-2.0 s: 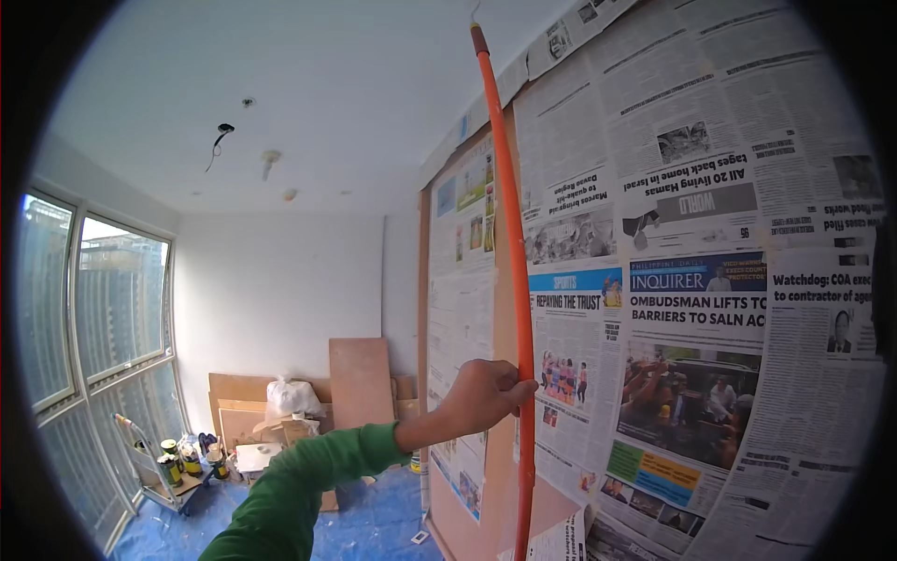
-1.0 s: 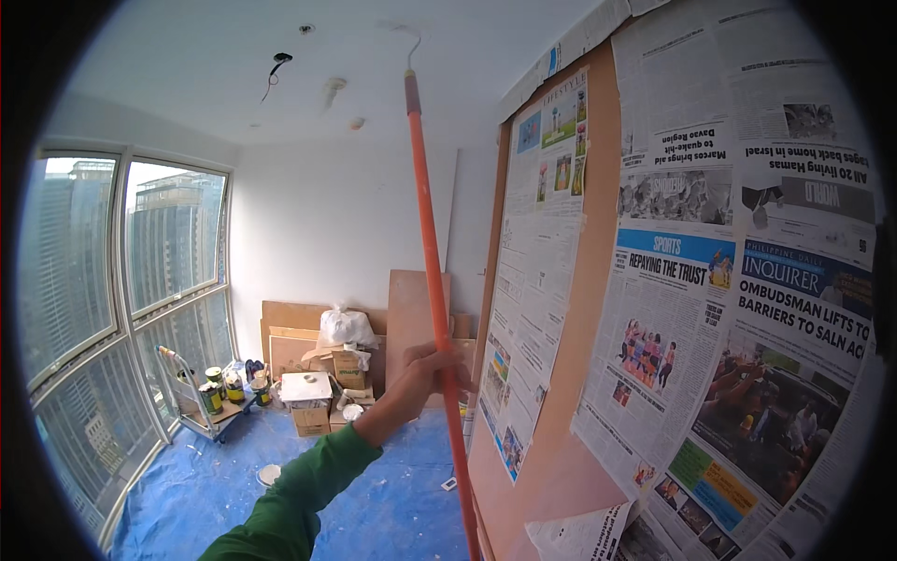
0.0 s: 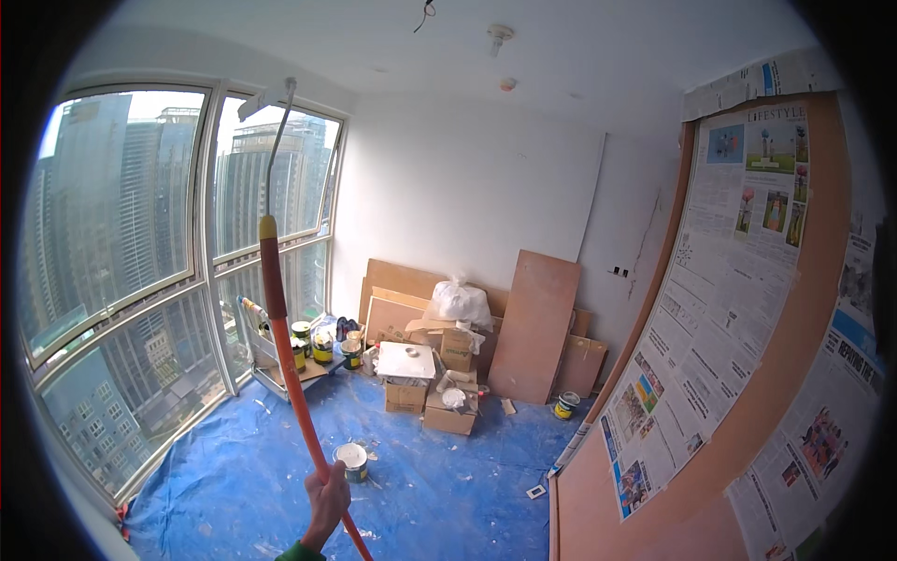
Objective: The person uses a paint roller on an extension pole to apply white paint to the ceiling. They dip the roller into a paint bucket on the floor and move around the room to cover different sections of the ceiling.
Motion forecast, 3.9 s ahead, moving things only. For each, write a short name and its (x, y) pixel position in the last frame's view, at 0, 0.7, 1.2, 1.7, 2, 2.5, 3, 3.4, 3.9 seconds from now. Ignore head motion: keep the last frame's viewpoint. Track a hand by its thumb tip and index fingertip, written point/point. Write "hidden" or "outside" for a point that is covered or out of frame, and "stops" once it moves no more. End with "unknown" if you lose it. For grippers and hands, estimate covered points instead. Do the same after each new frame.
paint roller on orange extension pole: (293, 386) (249, 391) (314, 358) (348, 366) (378, 383) (413, 371) (395, 340) (387, 329) (400, 314)
left hand: (337, 460)/(337, 483) (309, 447)/(312, 468) (391, 403)/(397, 422) (419, 385)/(427, 398) (414, 438)/(410, 447) outside (307, 555)/outside (281, 478)/(280, 488) (275, 484)/(270, 489)
right hand: outside (434, 546)/(439, 542) (452, 521)/(455, 516) (440, 470)/(441, 472) (459, 458)/(466, 463) (469, 452)/(477, 457) (424, 432)/(430, 438) (400, 425)/(401, 431) (384, 383)/(386, 389)

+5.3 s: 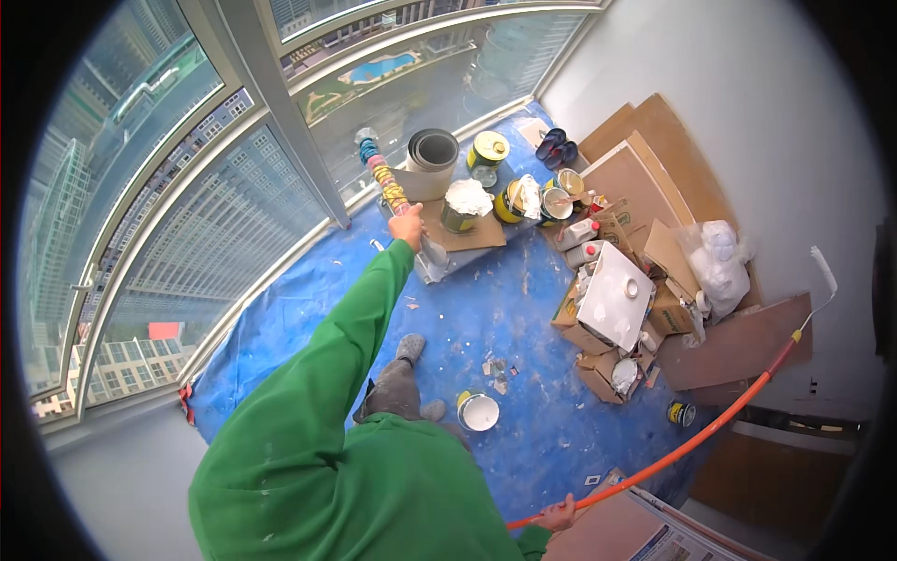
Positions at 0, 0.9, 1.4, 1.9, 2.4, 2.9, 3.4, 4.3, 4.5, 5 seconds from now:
paint roller on orange extension pole: (694, 443) (702, 407) (690, 429) (677, 446) (632, 479) (592, 520) (576, 533) (564, 513) (574, 512) (589, 497)
platform trolley loaded with paint cans: (451, 234) (423, 251) (401, 263) (373, 292) (336, 326) (298, 363) (272, 389) (256, 404) stops
left hand: (423, 202)/(421, 214) (373, 246)/(376, 252) (336, 276)/(337, 279) (290, 320)/(292, 324) (252, 377)/(250, 380) (213, 417)/(212, 420) (189, 443)/(189, 445) (179, 464)/(177, 469) (188, 458)/(181, 461) (278, 401)/(271, 398)
right hand: (575, 496)/(563, 508) (585, 482)/(576, 494) (581, 488)/(574, 499) (577, 497)/(570, 508) (532, 515)/(523, 525) (488, 543)/(480, 552) (483, 549)/(474, 558) (489, 534)/(483, 542) (497, 534)/(490, 543) (513, 544)/(507, 554)

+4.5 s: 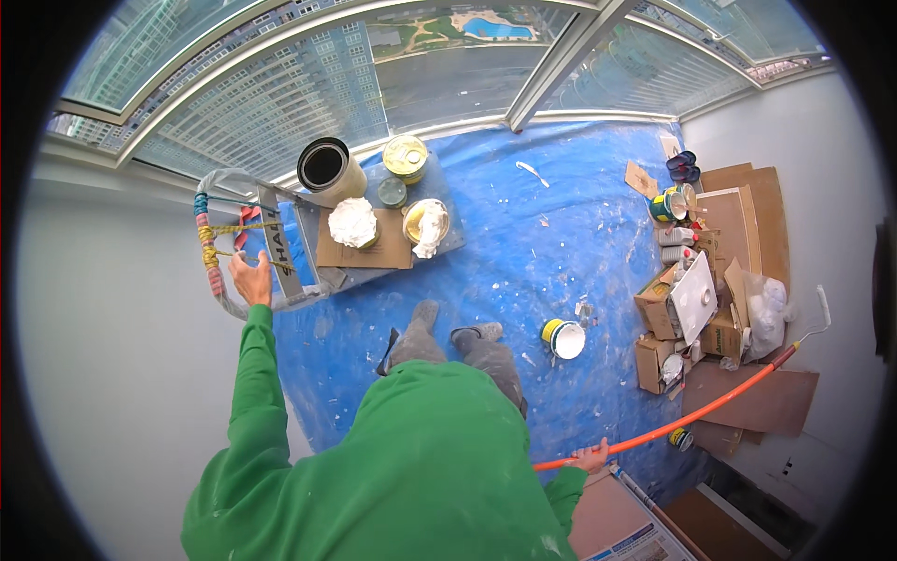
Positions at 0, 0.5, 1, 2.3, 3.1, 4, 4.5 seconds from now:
paint roller on orange extension pole: (694, 417) (696, 413) (668, 416) (681, 419) (687, 400) (701, 342) (708, 302)
yellow paint can with a white rag draped over its lid: (426, 224) (426, 224) (424, 229) (403, 239) (401, 232) stops
left hand: (262, 253)/(245, 255) (403, 240)/(394, 235) (426, 236)/(417, 237) (401, 250)/(392, 247) (441, 256)/(444, 264) (576, 184)/(574, 191) (660, 174)/(654, 174)
right hand: (608, 439)/(597, 450) (611, 458)/(600, 469) (569, 480)/(565, 484) (577, 486)/(574, 485) (610, 444)/(603, 451) (664, 387)/(654, 399) (693, 342)/(689, 355)

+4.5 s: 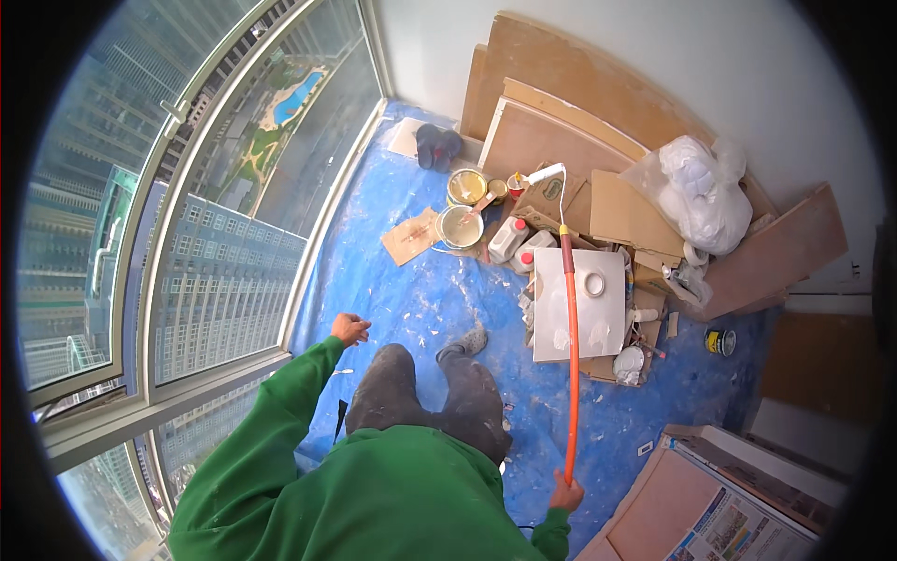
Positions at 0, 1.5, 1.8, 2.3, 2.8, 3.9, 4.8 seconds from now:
paint roller on orange extension pole: (575, 358) (527, 355) (546, 337) (550, 271) (545, 345) (469, 431) (541, 443)
pair of navy flip-flops with red straps: (437, 146) (426, 148) (394, 182) (313, 361) (321, 472) (302, 534) (283, 479)
left hand: (367, 322)/(364, 327) (424, 151)/(423, 153) (390, 184)/(388, 190) (317, 360)/(310, 357) (315, 465)/(322, 465) (303, 538)/(309, 540) (280, 488)/(281, 482)
right hand: (557, 472)/(559, 487) (534, 456)/(539, 467) (562, 442)/(567, 452) (588, 427)/(595, 430) (588, 444)/(596, 438) (482, 478)/(496, 472) (552, 546)/(563, 548)

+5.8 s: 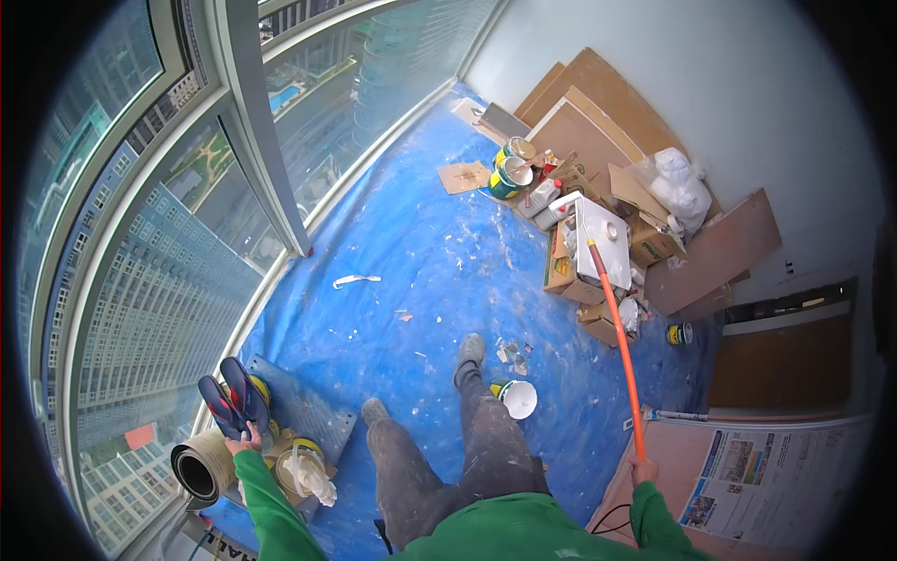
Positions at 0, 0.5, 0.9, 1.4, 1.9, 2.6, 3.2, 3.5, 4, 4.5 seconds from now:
paint roller on orange extension pole: (625, 351) (606, 408) (612, 465) (651, 440) (625, 467) (569, 527) (541, 486) stops
pair of navy flip-flops with red straps: (235, 398) hidden hidden hidden hidden (232, 379) stops
left hand: (227, 425)/(242, 423) (361, 389)/(356, 402) (447, 383)/(436, 391) (509, 395)/(499, 399) (407, 384)/(398, 387) (395, 411)/(383, 412) (345, 437)/(334, 442) (342, 453)/(334, 458) (446, 428)/(431, 427) (404, 442)/(393, 443)
right hand: (627, 459)/(631, 468) (585, 505)/(584, 516) (586, 540)/(580, 544) (602, 547)/(593, 551) (594, 558)/(589, 559) outside (539, 533)/(532, 534) (538, 539)/(531, 540) (532, 542)/(527, 540) (539, 537)/(532, 538)

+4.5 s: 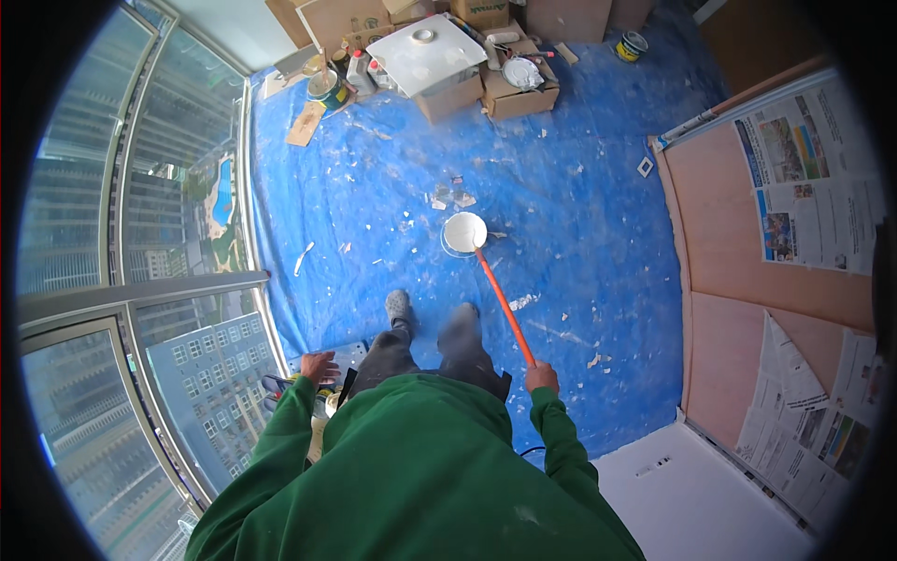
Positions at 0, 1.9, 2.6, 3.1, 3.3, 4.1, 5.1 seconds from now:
paint roller on orange extension pole: (507, 311) (465, 52) hidden hidden hidden hidden hidden
left hand: (331, 350)/(333, 355) (350, 274)/(354, 278) (262, 254)/(260, 242) (209, 260)/(230, 258) (208, 248)/(224, 242) (121, 273)/(142, 265) (79, 209)/(97, 207)
right hand: (532, 365)/(533, 367) (537, 253)/(537, 243) (100, 119)/(110, 124) unknown

